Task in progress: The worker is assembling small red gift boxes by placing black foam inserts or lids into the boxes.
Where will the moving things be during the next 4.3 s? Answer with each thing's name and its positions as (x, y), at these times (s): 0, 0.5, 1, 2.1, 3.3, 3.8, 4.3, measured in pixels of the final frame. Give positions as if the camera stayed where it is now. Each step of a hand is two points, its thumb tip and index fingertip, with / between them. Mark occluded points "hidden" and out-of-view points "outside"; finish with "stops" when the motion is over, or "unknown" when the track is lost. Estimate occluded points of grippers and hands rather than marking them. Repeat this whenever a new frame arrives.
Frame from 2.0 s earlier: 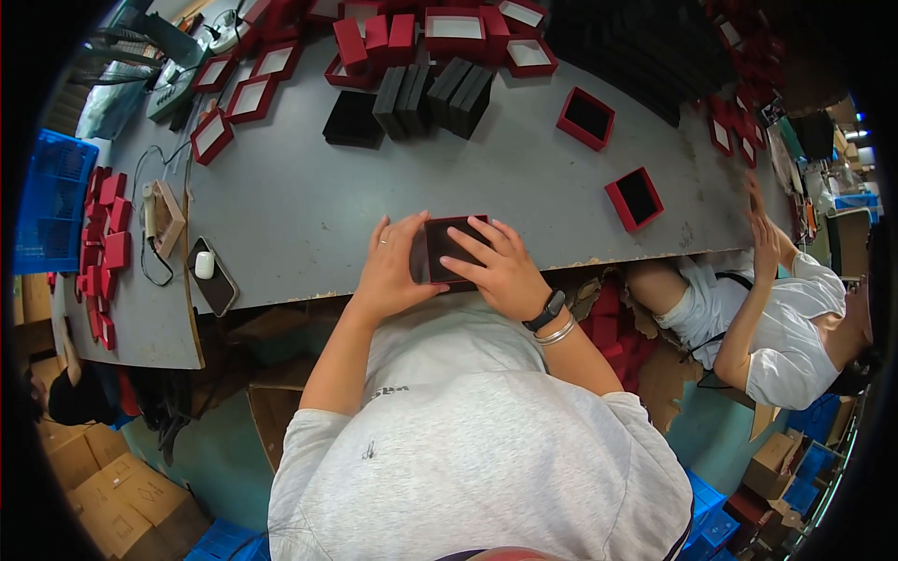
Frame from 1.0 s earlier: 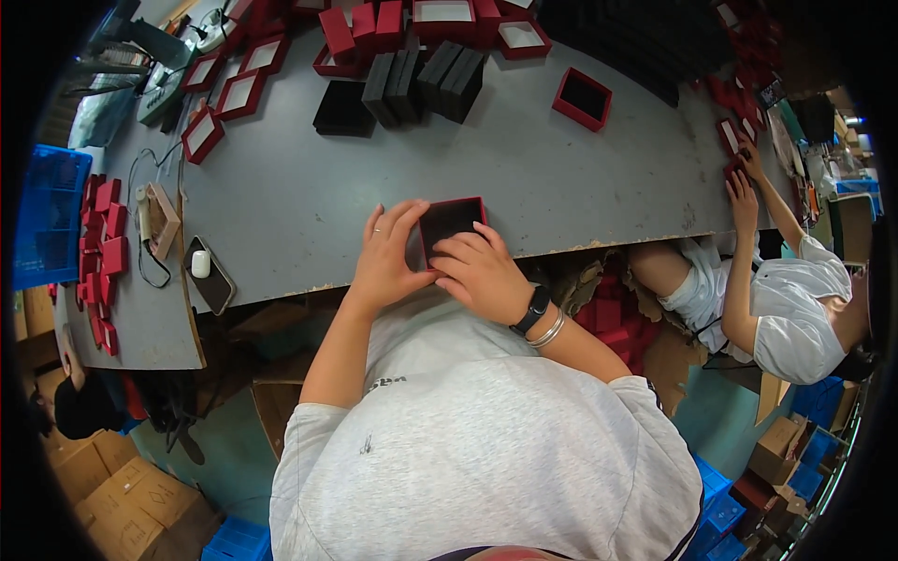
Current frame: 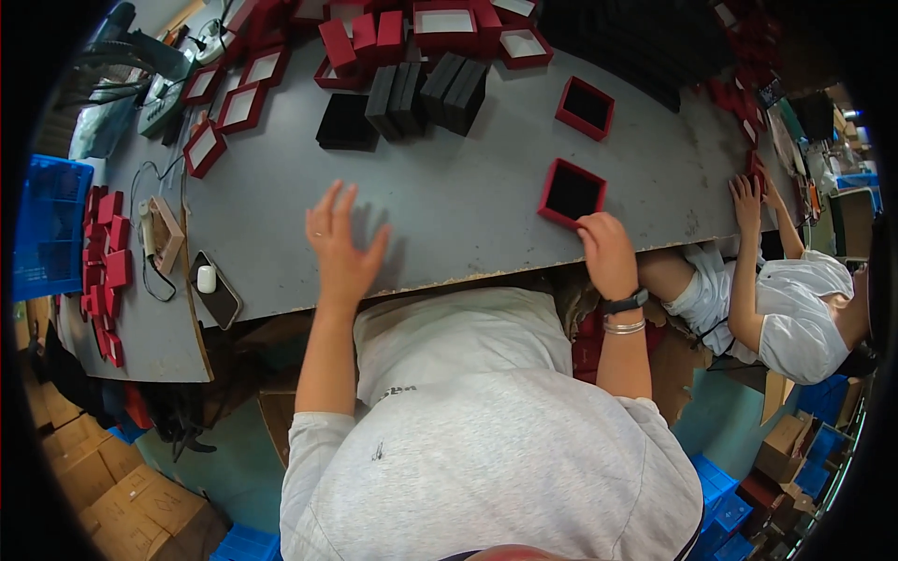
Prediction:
red box with black foam insert: (572, 194) (646, 177) (648, 176) (653, 170) stops
open red gift box: hidden hidden hidden (414, 19) (395, 252) stops
open red gift box: (445, 25) (445, 25) (445, 25) outside (459, 240) (461, 254) (461, 254)
left hand: (389, 233)/(353, 186) (377, 139)/(344, 110) (349, 132)/(315, 119) (374, 144)/(344, 117) (438, 290)/(432, 270) (394, 200)/(351, 163) (321, 55)/(309, 52)
right hand: (584, 232)/(582, 223) (637, 200)/(642, 194) (635, 200)/(656, 187) (462, 36)/(452, 13) (478, 286)/(454, 276) (534, 198)/(537, 162) (445, 42)/(434, 29)

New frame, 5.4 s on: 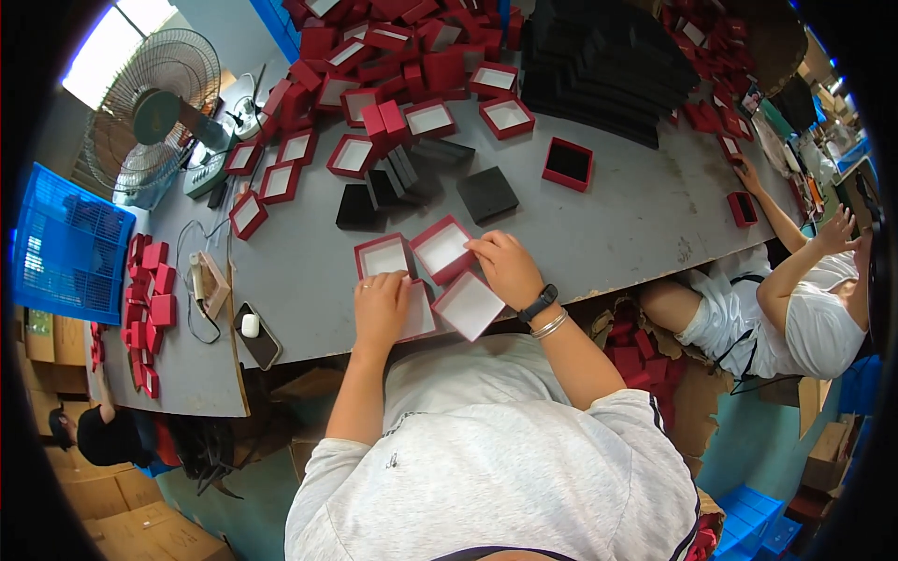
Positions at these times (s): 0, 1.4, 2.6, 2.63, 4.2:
open red gift box: (384, 259) (412, 260) stops
open red gift box: (443, 248) (463, 249) stops
open red gift box: (507, 116) (507, 116) (497, 110) (496, 111) (511, 236)
open red gift box: (375, 123) (375, 123) (372, 122) (374, 122) (332, 255)
open red gift box: (393, 119) (393, 119) (390, 117) (389, 118) (356, 270)
left hand: (406, 283)/(404, 274) (426, 293)/(431, 285) (387, 141)/(359, 121) (398, 133)/(366, 114) (342, 294)/(342, 285)
right hand: (481, 254)/(472, 246) (472, 282)/(470, 278) (492, 137)/(493, 119) (490, 132)/(491, 119) (541, 265)/(532, 253)

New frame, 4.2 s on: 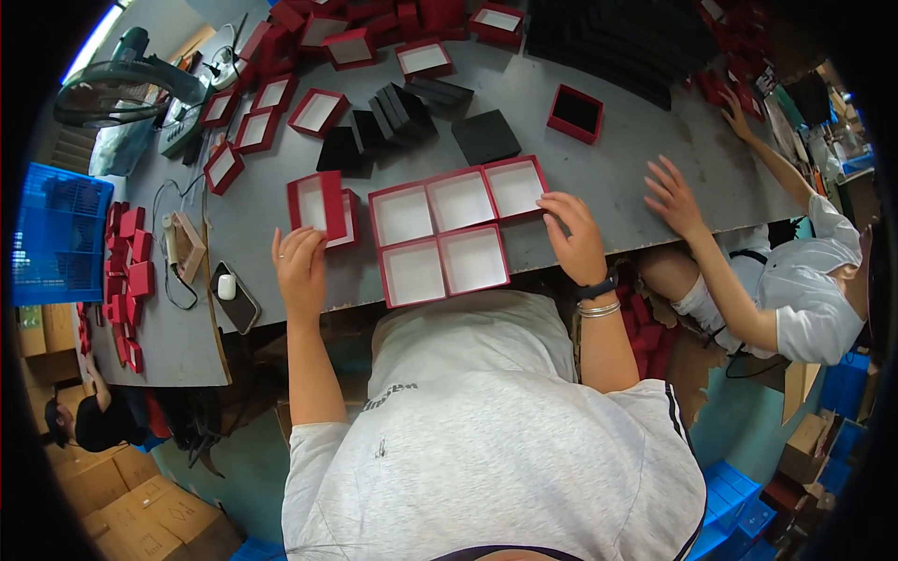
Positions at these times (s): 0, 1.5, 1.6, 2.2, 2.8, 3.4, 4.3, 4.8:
open red gift box: (314, 205) (359, 256) (360, 256) (367, 243) (376, 272) (361, 280) stops
open red gift box: (424, 59) (424, 59) (424, 59) (460, 36) (530, 235) stops
black foam insert: (485, 137) (485, 137) (485, 137) (485, 137) (485, 137) (479, 125) (467, 254) (506, 214)
black foam insert: hidden hidden hidden hidden hidden hidden (463, 284) (416, 240)
left hand: (325, 247)/(325, 238) (359, 248)/(347, 231) (360, 251)/(349, 236) (392, 272)/(378, 237) (384, 248)/(379, 239) (486, 313)/(483, 259) (450, 273)/(435, 221) (429, 275)/(411, 223)
right hand: (545, 221)/(537, 207) (526, 162)/(514, 146) (524, 145)/(512, 129) (485, 63)/(478, 57) (548, 269)/(540, 261) (474, 127)/(495, 101) (506, 284)/(496, 285) (536, 235)/(520, 234)

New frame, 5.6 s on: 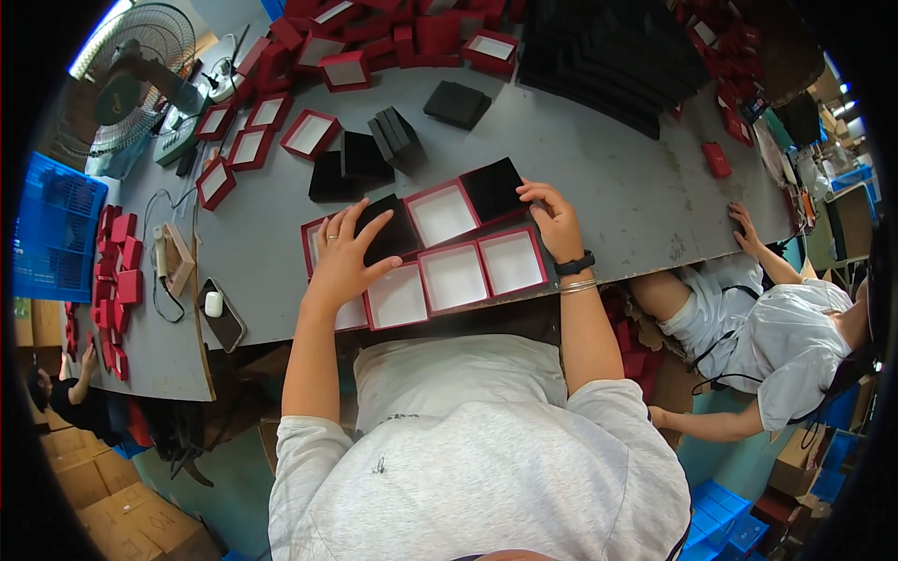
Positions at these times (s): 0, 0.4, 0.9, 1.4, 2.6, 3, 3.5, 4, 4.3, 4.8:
open red gift box: (498, 205) (498, 205) (493, 195) (489, 192) (626, 189) (626, 189) hidden hidden hidden hidden
black foam insert: (494, 189) (489, 189) (487, 187) (484, 185) (631, 182) hidden hidden hidden hidden hidden
black foam insert: (386, 229) (386, 229) (388, 227) (388, 228) (384, 227) (417, 226) (446, 203) (435, 207) stops
left hand: (393, 264)/(388, 215) (391, 258)/(384, 215) (395, 258)/(387, 214) (395, 256)/(387, 214) (392, 255)/(374, 211) (422, 260)/(406, 205) (438, 247)/(410, 183) (437, 246)/(407, 188) (436, 246)/(406, 191) (434, 246)/(421, 198)
right hand: (530, 206)/(523, 200) (512, 210)/(510, 193) (489, 208)/(490, 173) (490, 210)/(477, 186) (518, 251)/(516, 238) (469, 248)/(473, 214) (465, 206)/(476, 187) (462, 207)/(464, 190) (461, 212)/(464, 189) (463, 214)/(458, 198)

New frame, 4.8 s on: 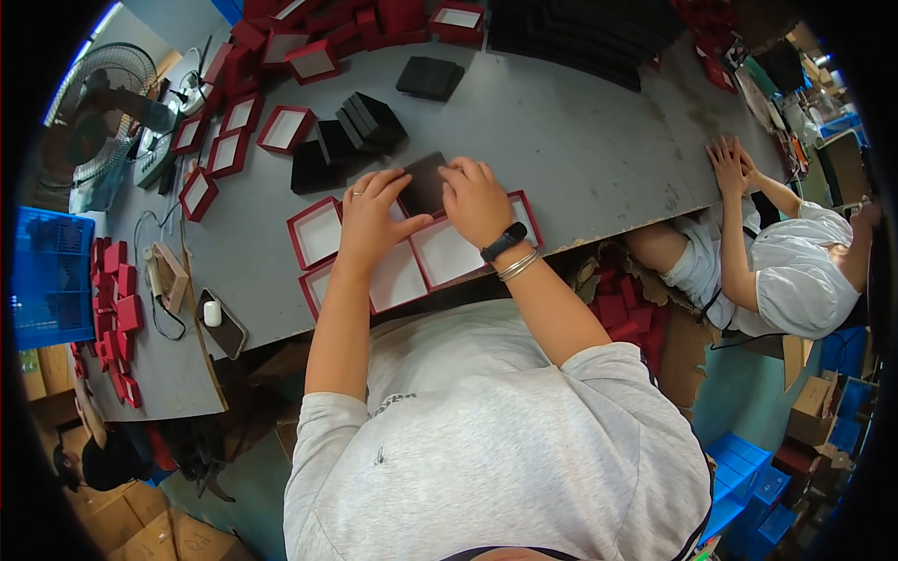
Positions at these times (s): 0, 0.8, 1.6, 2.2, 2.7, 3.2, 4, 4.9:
open red gift box: (428, 199) (427, 192) (412, 191) (424, 188) (419, 188) (547, 126) (640, 151) (640, 151)
black foam insert: (424, 184) (428, 185) (408, 194) (409, 189) (407, 187) (546, 123) (645, 150) (645, 150)
black foam insert: (429, 77) (429, 77) (429, 77) (429, 77) (429, 77) (429, 77) (415, 85) (447, 172)
left hand: (424, 222)/(405, 175) (424, 223)/(398, 169) (422, 225)/(399, 164) (411, 229)/(391, 168) (410, 228)/(391, 169) (413, 223)/(394, 178) (400, 227)/(390, 184) (421, 235)/(400, 150)
right hand: (449, 186)/(443, 171) (456, 196)/(447, 193) (419, 194)/(414, 185) (425, 197)/(425, 192) (415, 213)/(414, 189) (552, 136)/(558, 139) (410, 108)/(418, 72) (436, 199)/(419, 159)

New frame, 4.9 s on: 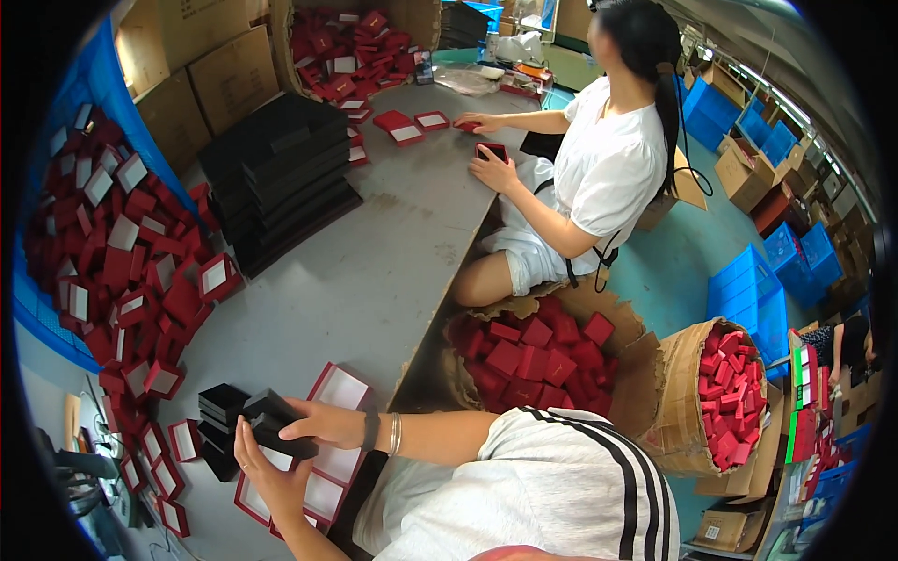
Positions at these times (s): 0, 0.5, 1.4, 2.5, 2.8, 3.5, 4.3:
open red gift box: (341, 390) (341, 390) (341, 390) hidden hidden (312, 400) (302, 414)
black foam insert: (275, 412) (346, 369) (321, 395) (318, 408) (314, 409) (311, 401) (303, 410)
black foam insert: (276, 436) (327, 465) (338, 444) (345, 428) (344, 428) (344, 425) (339, 447)
left hand: (305, 455)/(242, 421) (358, 482)/(295, 461) (368, 459)/(314, 434) (360, 424)/(307, 409) (358, 423)/(305, 408) (358, 424)/(315, 409) (363, 446)/(302, 416)
right hand: (282, 435)/(260, 412) (359, 373)/(354, 360) (339, 387)/(334, 353) (347, 404)/(323, 376) (351, 408)/(326, 389) (351, 410)/(324, 407) (357, 370)/(338, 356)

